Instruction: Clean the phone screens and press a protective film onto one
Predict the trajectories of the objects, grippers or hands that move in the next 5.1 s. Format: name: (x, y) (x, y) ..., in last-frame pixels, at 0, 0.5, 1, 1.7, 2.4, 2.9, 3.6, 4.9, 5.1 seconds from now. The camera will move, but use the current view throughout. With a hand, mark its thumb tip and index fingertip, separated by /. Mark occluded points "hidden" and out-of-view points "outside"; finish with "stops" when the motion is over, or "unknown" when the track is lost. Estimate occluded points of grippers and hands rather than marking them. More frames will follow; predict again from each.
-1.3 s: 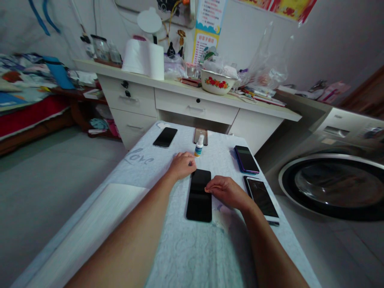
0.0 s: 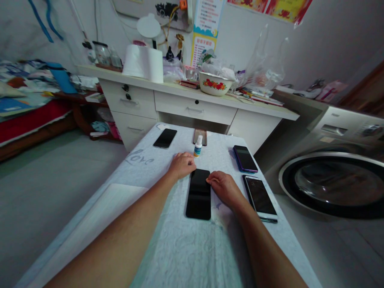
small orange dust-removal sticker: (208, 181) (207, 192) (205, 181) (208, 172) hidden hidden hidden (192, 178) (192, 179)
left hand: (193, 166)/(193, 169) (193, 166)/(193, 169) (192, 166)/(193, 169) (193, 165)/(193, 168) (194, 156)/(193, 168) (195, 155)/(194, 164) (194, 155)/(194, 165) (197, 163)/(194, 168) (196, 163)/(194, 168)
right hand: (209, 181)/(207, 183) (207, 194)/(208, 195) (207, 181)/(204, 182) (210, 171)/(207, 172) (200, 168)/(198, 171) (194, 169)/(192, 170) (194, 169)/(192, 171) (194, 177)/(191, 179) (193, 179)/(191, 182)

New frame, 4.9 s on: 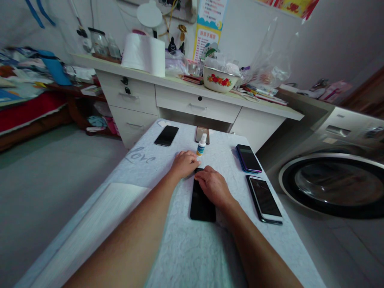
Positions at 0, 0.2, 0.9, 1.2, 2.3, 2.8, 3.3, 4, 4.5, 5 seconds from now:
small orange dust-removal sticker: (196, 178) (195, 179) hidden hidden hidden hidden (203, 181) (198, 184) (200, 184) (205, 182)
right hand: (198, 177)/(194, 179) (197, 179)/(194, 182) (197, 189)/(193, 194) (198, 186)/(194, 189) (197, 188)/(194, 191) (200, 183)/(196, 187) (205, 181)/(202, 183) (201, 183)/(198, 186) (203, 183)/(199, 186) (207, 181)/(203, 184)

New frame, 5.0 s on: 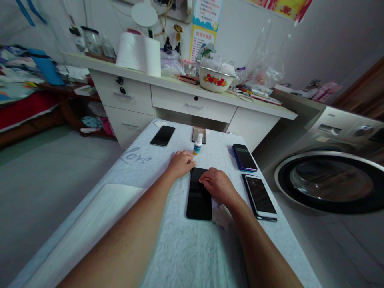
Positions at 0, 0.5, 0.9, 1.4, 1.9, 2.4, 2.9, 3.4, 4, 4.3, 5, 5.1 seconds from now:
small orange dust-removal sticker: (201, 182) (199, 182) (197, 183) (198, 183) (199, 183) (199, 183) (199, 183) (198, 183) (199, 183) (199, 183) (197, 188) (197, 188)
right hand: (203, 180)/(200, 183) (202, 181)/(198, 184) (200, 182)/(196, 185) (201, 182)/(197, 184) (201, 182)/(197, 185) (201, 182)/(198, 185) (201, 182)/(198, 185) (200, 182)/(198, 184) (200, 182)/(198, 185) (200, 182)/(198, 184) (201, 187)/(196, 189) (200, 187)/(195, 189)

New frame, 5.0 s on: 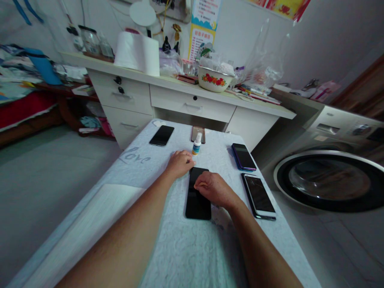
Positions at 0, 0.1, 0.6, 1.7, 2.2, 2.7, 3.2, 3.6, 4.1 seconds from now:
small orange dust-removal sticker: (196, 188) (196, 188) (199, 181) (208, 174) (204, 176) (194, 185) hidden hidden hidden
right hand: (199, 186)/(195, 189) (199, 186)/(194, 189) (201, 181)/(197, 183) (210, 173)/(208, 175) (206, 176)/(203, 178) (197, 184)/(194, 189) (192, 186)/(189, 190) (195, 181)/(192, 185) (190, 194)/(187, 199)

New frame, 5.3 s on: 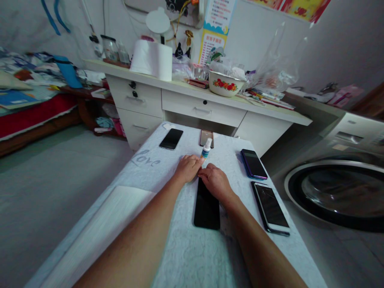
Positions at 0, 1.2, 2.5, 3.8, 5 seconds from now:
small orange dust-removal sticker: hidden hidden hidden (204, 174) (213, 175)
left hand: (203, 158)/(201, 168) (202, 159)/(201, 171) (202, 160)/(201, 171) (203, 161)/(201, 170) (202, 169)/(200, 171)
right hand: (201, 174)/(198, 176) (207, 171)/(205, 175) (199, 192)/(195, 196) (207, 173)/(204, 175) (214, 174)/(212, 177)

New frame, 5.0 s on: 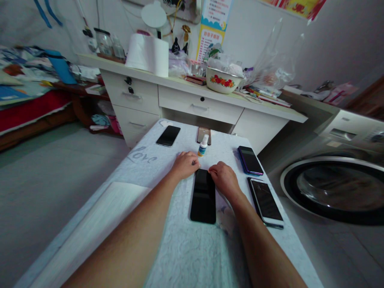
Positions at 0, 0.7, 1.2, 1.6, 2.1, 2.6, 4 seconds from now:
small orange dust-removal sticker: (209, 171) (201, 179) (199, 193) (199, 186) (201, 175) (196, 191) (196, 178)
right hand: (211, 170)/(208, 173) (203, 179)/(199, 180) (201, 192)/(196, 195) (202, 185)/(197, 188) (203, 175)/(199, 177) (198, 189)/(194, 194) (198, 178)/(194, 180)

